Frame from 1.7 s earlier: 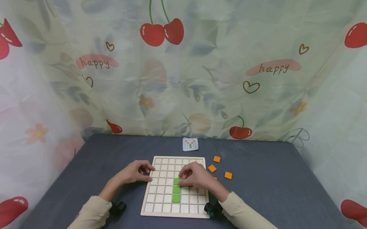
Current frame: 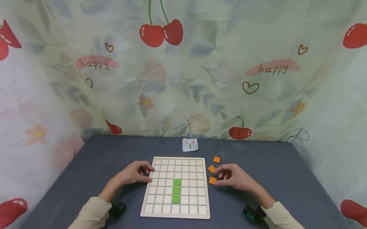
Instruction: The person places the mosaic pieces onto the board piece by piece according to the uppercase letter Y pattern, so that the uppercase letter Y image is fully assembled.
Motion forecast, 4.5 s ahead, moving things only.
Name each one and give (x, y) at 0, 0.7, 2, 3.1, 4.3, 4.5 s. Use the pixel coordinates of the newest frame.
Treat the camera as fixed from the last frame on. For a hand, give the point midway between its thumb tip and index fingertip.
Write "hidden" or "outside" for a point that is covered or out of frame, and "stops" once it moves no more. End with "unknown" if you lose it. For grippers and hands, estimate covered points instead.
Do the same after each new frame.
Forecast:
orange square mosaic tile: (213, 181) (213, 181) (213, 179) (203, 172) (182, 169) (180, 169)
right hand: (214, 176) (211, 179) (210, 177) (201, 171) (181, 168) (180, 167)

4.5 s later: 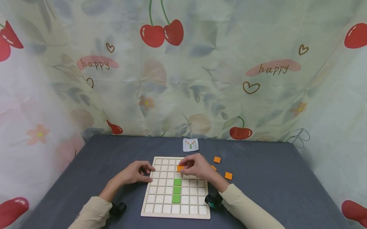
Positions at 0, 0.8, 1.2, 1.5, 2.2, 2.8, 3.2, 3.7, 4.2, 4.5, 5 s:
orange square mosaic tile: (180, 169) (172, 166) (168, 166) (166, 166) stops
right hand: (180, 167) (172, 165) (168, 165) (166, 165) (165, 165) (164, 166) (163, 166) (164, 165) (173, 162) (185, 163) (201, 166)

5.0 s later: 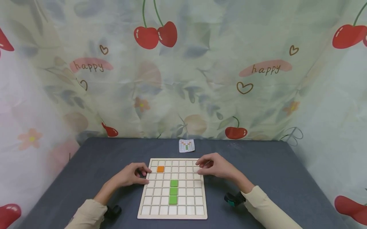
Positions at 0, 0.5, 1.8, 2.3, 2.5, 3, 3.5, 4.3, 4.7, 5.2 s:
orange square mosaic tile: (225, 175) (225, 175) (225, 175) (224, 175) (224, 174) (219, 171) (212, 169) (199, 169) (191, 171) (178, 172)
right hand: (197, 166) (214, 167) (220, 173) (220, 173) (219, 173) (215, 170) (208, 168) (197, 168) (189, 170) (178, 171)

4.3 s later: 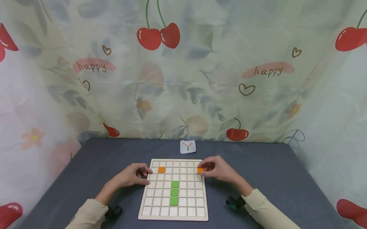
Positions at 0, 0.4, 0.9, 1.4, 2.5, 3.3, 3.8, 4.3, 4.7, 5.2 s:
orange square mosaic tile: (201, 170) (193, 172) (180, 173) (171, 174) (168, 175) stops
right hand: (199, 169) (191, 171) (179, 171) (170, 173) (167, 174) (167, 175) (173, 171) (191, 169) (201, 167) (209, 168)

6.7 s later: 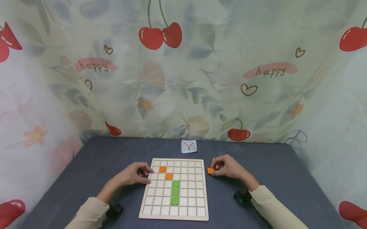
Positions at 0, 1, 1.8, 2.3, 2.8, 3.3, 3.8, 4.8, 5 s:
orange square mosaic tile: (211, 170) (206, 167) (194, 169) (188, 172) (185, 174) stops
right hand: (211, 169) (205, 166) (192, 168) (187, 170) (184, 172) stops

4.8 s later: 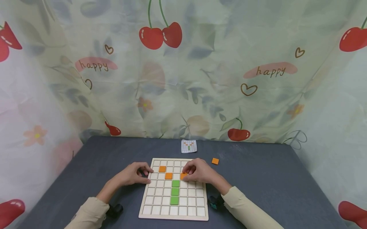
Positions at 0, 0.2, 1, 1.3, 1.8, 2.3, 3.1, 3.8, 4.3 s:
right hand: (183, 174) (183, 173) (199, 170) (206, 170) (213, 167) (215, 162) stops

